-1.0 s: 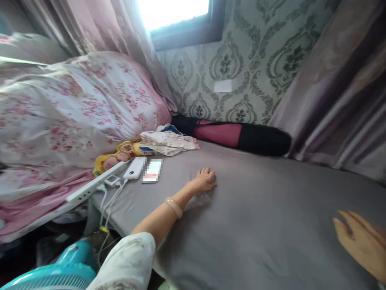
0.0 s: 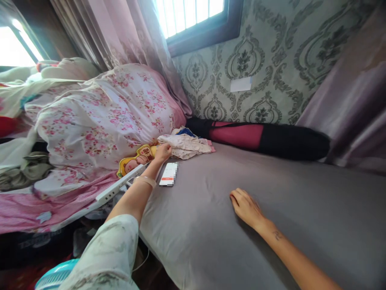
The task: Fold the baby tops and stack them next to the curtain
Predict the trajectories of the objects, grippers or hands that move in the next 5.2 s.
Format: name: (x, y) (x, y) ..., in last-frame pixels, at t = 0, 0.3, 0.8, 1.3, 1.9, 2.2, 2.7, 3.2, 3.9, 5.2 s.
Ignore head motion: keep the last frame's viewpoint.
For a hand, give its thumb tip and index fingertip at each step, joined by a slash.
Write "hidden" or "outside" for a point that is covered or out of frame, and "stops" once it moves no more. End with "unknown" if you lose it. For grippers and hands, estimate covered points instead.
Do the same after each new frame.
white long-sleeved baby top with small pastel print: (186, 146) (186, 146) (186, 145) (187, 146) (205, 153) (217, 162) (236, 176) (247, 182) (283, 200) (275, 202)
left hand: (171, 148)/(172, 149) (164, 141)/(166, 140) (169, 143)/(167, 142) (180, 134)/(181, 133) (218, 149)/(217, 150) (238, 161)/(236, 162) (273, 177)/(271, 180) (267, 192)/(277, 183) (278, 183)/(283, 184) (271, 187)/(265, 188)
right hand: (233, 196)/(231, 201) (232, 198)/(230, 201) (233, 198)/(230, 200) (233, 198)/(231, 200) (233, 198)/(230, 200) (239, 193)/(235, 193) (277, 188)/(273, 175) (293, 190)/(289, 186) (322, 197)/(325, 206) (308, 188)/(306, 195)

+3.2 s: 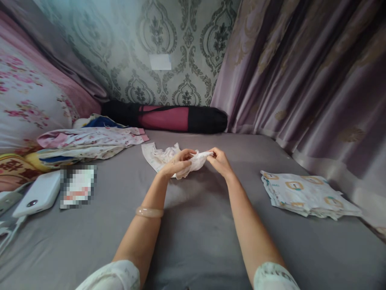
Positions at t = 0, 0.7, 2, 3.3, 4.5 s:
white long-sleeved baby top with small pastel print: (180, 160) (203, 166) (201, 169) (195, 164) (191, 132)
left hand: (190, 165)/(197, 155) (194, 155)/(198, 155) (192, 160)/(191, 161) (168, 155)/(158, 157) (166, 98)/(165, 101)
right hand: (207, 157)/(205, 155) (217, 157)/(221, 162) (214, 152)/(215, 157) (215, 155)/(213, 154) (228, 107)/(225, 110)

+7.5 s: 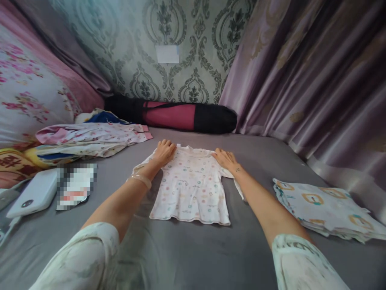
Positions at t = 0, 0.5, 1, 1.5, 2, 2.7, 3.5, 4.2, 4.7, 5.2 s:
white long-sleeved baby top with small pastel print: (192, 183) (191, 178) (191, 178) (191, 178) (191, 173) (189, 172) (189, 173) stops
left hand: (176, 149)/(175, 149) (177, 147)/(176, 147) (186, 145)/(185, 147) (187, 146)/(185, 143) (215, 159)/(219, 158) (219, 162)/(219, 156) (218, 161)/(218, 155) (216, 165)/(219, 154) (218, 162)/(218, 155) (210, 164)/(211, 157)
right hand: (213, 155)/(216, 154) (212, 151)/(213, 150) (203, 148)/(204, 147) (213, 148)/(214, 144) (238, 181)/(242, 178) (265, 180)/(257, 173) (261, 175)/(259, 171) (214, 154)/(215, 152) (237, 166)/(240, 162) (235, 164)/(237, 157)

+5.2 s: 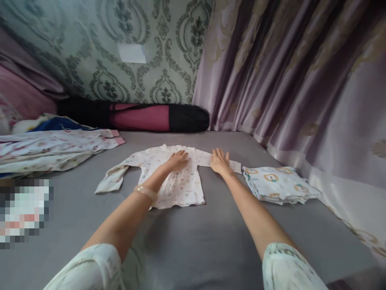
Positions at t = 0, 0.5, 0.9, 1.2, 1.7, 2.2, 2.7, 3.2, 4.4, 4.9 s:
left hand: (188, 161)/(188, 154) (168, 192)/(169, 176) (163, 186)/(163, 173) (105, 177)/(99, 177) (113, 181)/(107, 182) (86, 176)/(96, 170) (92, 171)/(84, 174) (85, 165)/(83, 162) (103, 164)/(104, 158) (101, 166)/(97, 162)
right hand: (211, 158)/(212, 151) (170, 153)/(177, 147) (171, 152)/(177, 147) (162, 153)/(164, 145) (146, 153)/(153, 148) (146, 154)/(152, 148) (145, 155)/(149, 148) (144, 156)/(148, 149) (148, 156)/(148, 149) (169, 150)/(167, 144)

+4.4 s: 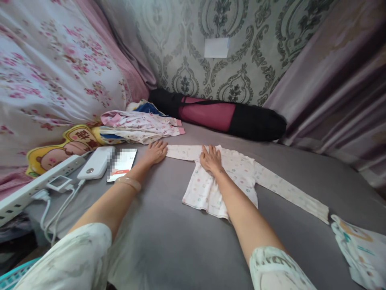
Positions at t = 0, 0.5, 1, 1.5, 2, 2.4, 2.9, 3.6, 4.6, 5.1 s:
left hand: (168, 149)/(168, 144) (168, 151)/(165, 146) (187, 184)/(181, 185) (189, 195)/(180, 196) (195, 184)/(192, 180) (216, 186)/(214, 172) (229, 191)/(229, 186) (260, 210)/(258, 193) (262, 216)/(258, 193) (262, 216)/(257, 193)
right hand: (203, 154)/(203, 146) (227, 155)/(225, 148) (259, 210)/(262, 222) (254, 224)/(267, 240) (252, 211)/(257, 215) (222, 193)/(225, 179) (257, 186)/(250, 178) (261, 183)/(254, 182) (287, 184)/(284, 176) (327, 217)/(315, 206)

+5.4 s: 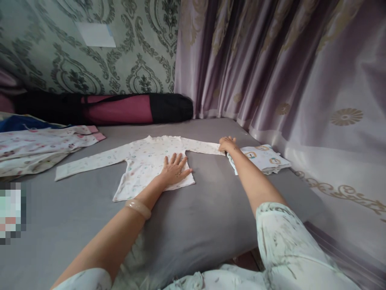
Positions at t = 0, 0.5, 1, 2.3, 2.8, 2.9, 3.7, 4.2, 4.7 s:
white long-sleeved baby top with small pastel print: (156, 165) (156, 163) (156, 161) (161, 159) (158, 163) (158, 164) (162, 163) stops
right hand: (222, 151)/(220, 146) (203, 134)/(205, 133) (205, 125)/(208, 125) (181, 118)/(184, 121) (167, 130)/(168, 130) (161, 133)/(161, 134) (189, 127)/(183, 128) (171, 143)/(173, 138) (171, 145)/(176, 139)

